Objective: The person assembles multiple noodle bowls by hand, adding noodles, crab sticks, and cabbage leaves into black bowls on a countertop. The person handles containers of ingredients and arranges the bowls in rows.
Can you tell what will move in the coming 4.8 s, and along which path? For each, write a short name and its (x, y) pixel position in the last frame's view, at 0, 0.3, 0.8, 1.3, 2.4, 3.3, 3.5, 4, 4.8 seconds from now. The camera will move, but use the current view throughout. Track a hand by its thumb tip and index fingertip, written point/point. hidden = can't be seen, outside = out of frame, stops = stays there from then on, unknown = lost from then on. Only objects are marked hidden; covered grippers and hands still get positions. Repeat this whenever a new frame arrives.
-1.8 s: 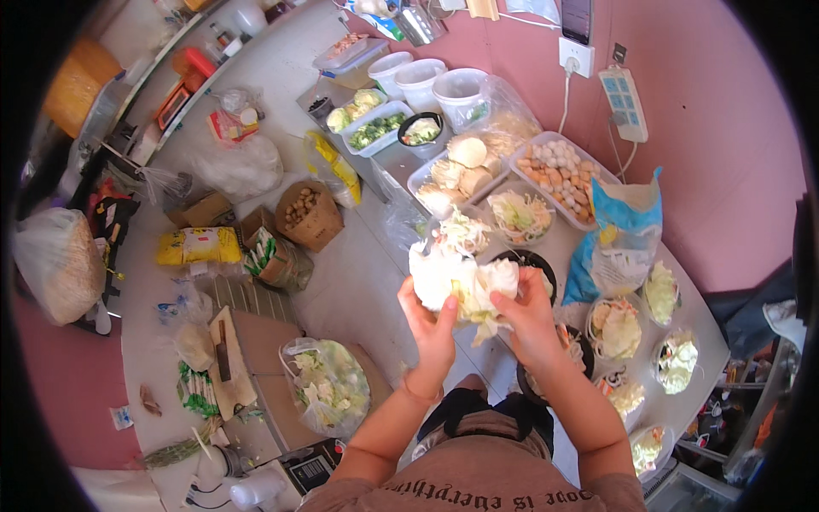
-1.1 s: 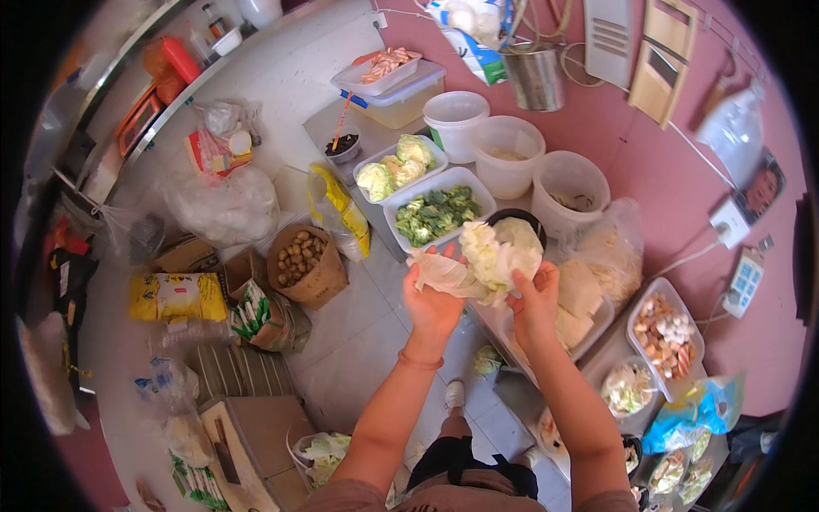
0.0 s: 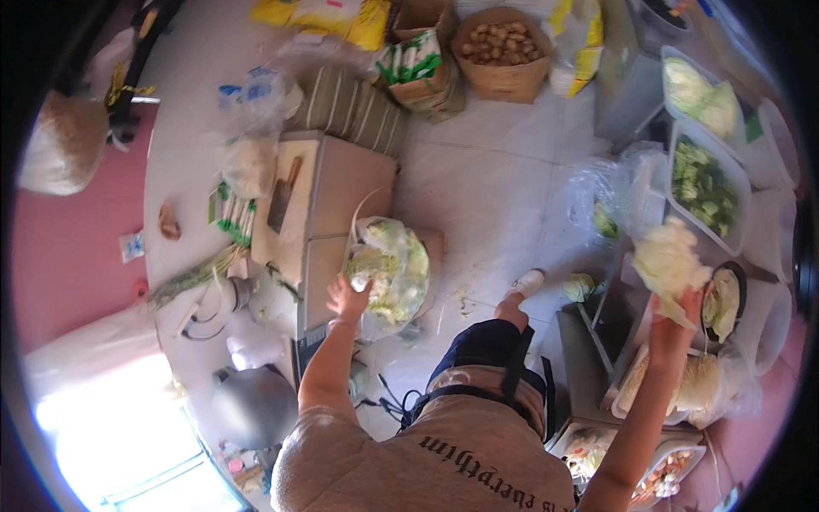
pale cabbage chunk: (668, 260) (592, 282) (631, 289) (697, 229) (716, 182) stops
white cabbage leaf piece: hidden hidden (648, 334) (688, 314) (640, 420) outside outside outside outside
left hand: (385, 280)/(360, 265) (519, 265)/(529, 209) (622, 258)/(629, 264) (682, 201)/(693, 213) (635, 387)/(643, 392) outside outside outside outside
right hand: (692, 294)/(692, 280) (621, 302)/(645, 275) (638, 332)/(669, 329) (684, 333)/(698, 342) (646, 427)/(653, 439) outside outside outside outside

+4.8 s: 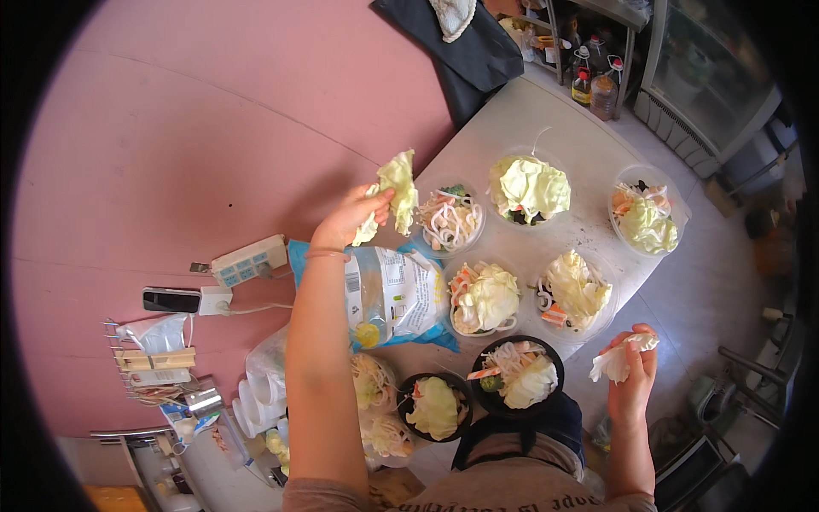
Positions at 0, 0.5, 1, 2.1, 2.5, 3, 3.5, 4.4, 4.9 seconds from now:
white cabbage leaf piece: (621, 357) (621, 353) (620, 354) (592, 366) (592, 398) (526, 481) (561, 499) hidden hidden
light green cabbage leaf: (397, 189) (452, 220) (443, 215) (443, 215) (443, 215) (443, 215) (443, 215) (443, 215) hidden
broad pale cabbage leaf: (530, 381) (530, 381) (530, 381) (511, 369) (521, 373) stops
broad green cabbage leaf: (434, 406) (434, 406) (434, 406) (434, 406) (434, 406) (436, 379) (439, 407) stops
left hand: (398, 196)/(398, 200) (445, 191)/(425, 170) (534, 233)/(551, 189) (496, 374)/(500, 352) (433, 379)/(429, 359) (417, 379)/(425, 367) (426, 415)/(428, 398) (340, 443)/(330, 437) (293, 466)/(285, 467)
right hand: (633, 340)/(635, 325) (631, 335)/(634, 321) (632, 340)/(638, 321) (578, 369)/(588, 353) (586, 393)/(591, 378) (536, 474)/(542, 465) (557, 498)/(564, 494) (533, 467)/(535, 454) (350, 472)/(346, 464)

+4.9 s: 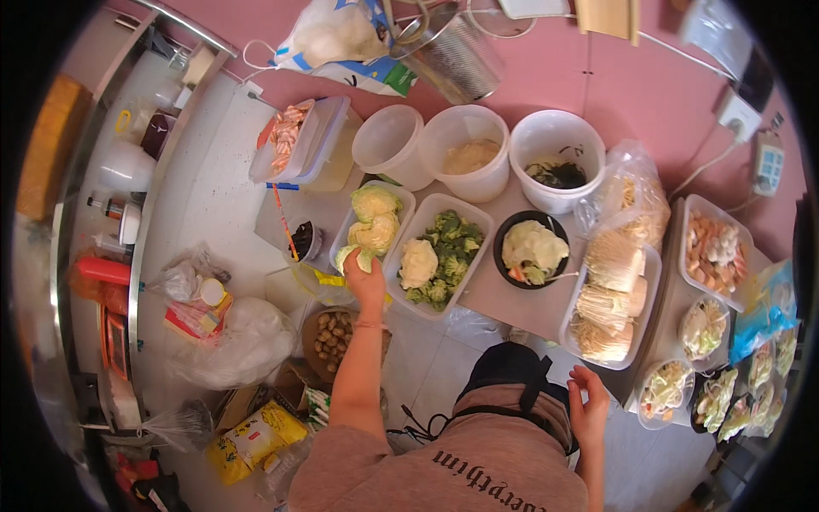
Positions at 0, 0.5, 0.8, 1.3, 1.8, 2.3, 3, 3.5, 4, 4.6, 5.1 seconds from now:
pale cabbage chunk: (417, 264) (421, 256) (477, 282) (577, 291) (641, 345) (637, 347) (621, 321) (570, 304) (627, 329) (650, 364) (402, 269)
crinkled pale cabbage leaf: hidden hidden hidden hidden hidden (633, 375) (670, 384) stops
small cabbage scrap: hidden hidden hidden hidden hidden hidden (673, 273) (649, 263) (734, 407) (730, 405) hidden
left hand: (381, 259)/(365, 248) (434, 273)/(404, 243) (441, 273)/(451, 245) (568, 298)/(567, 263) (636, 348)/(633, 321) (632, 361)/(647, 329) (611, 322)/(615, 292) (556, 313)/(554, 280) (618, 335)/(622, 296) (640, 370)/(642, 334) (406, 269)/(386, 259)
right hand: (574, 384)/(578, 369) (464, 316)/(476, 280) (476, 302)/(485, 263) (589, 314)/(603, 302) (627, 374)/(665, 337) (660, 367)/(658, 357) (686, 391)/(702, 381) (629, 286)/(626, 276) (722, 398)/(728, 401) (718, 405)/(727, 399) (697, 395)/(705, 385)

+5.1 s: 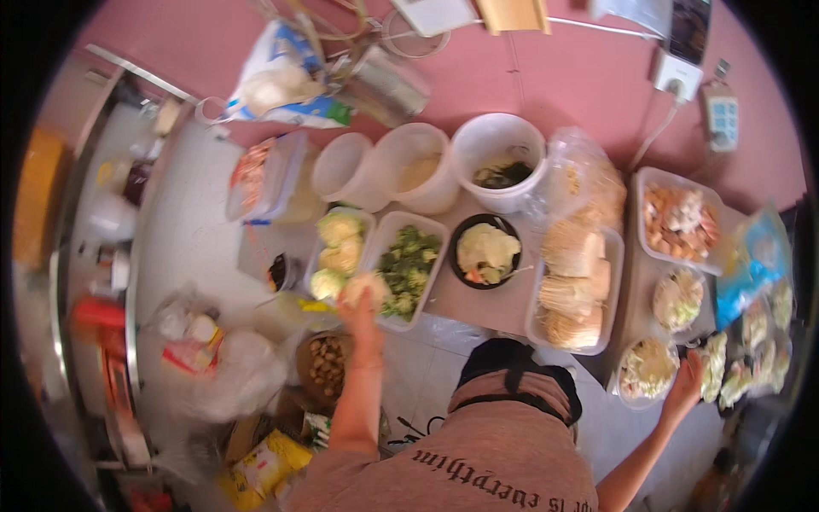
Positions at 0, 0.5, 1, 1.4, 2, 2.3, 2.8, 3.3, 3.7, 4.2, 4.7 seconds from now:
pale cabbage chunk: (365, 291) (442, 288) (499, 304) (555, 329) (562, 333) (561, 310) (563, 316) (498, 303) (345, 252) stops
small green cabbage leaf: (680, 297) (676, 293) (710, 276) (682, 292) stops
pale yellow cabbage leaf: hidden hidden hidden hidden hidden (530, 277) (538, 295) (423, 314) (364, 317) (447, 284) (646, 297)
left hand: (368, 289)/(350, 283) (437, 292)/(426, 269) (495, 312)/(491, 282) (558, 338)/(553, 292) (543, 321)/(549, 301) (525, 278)/(531, 279) (544, 303)/(543, 288) (424, 312)/(428, 304) (362, 316)/(358, 308) (443, 297)/(444, 296) (475, 312)/(479, 306)
right hand: (685, 364)/(692, 352) (664, 321)/(670, 284) (714, 290)/(720, 268) (588, 328)/(578, 301) (554, 348)/(592, 307) (574, 324)/(593, 302) (587, 315)/(595, 292) (498, 305)/(502, 282) (351, 277)/(355, 257) (449, 272)/(451, 268) (644, 301)/(652, 291)

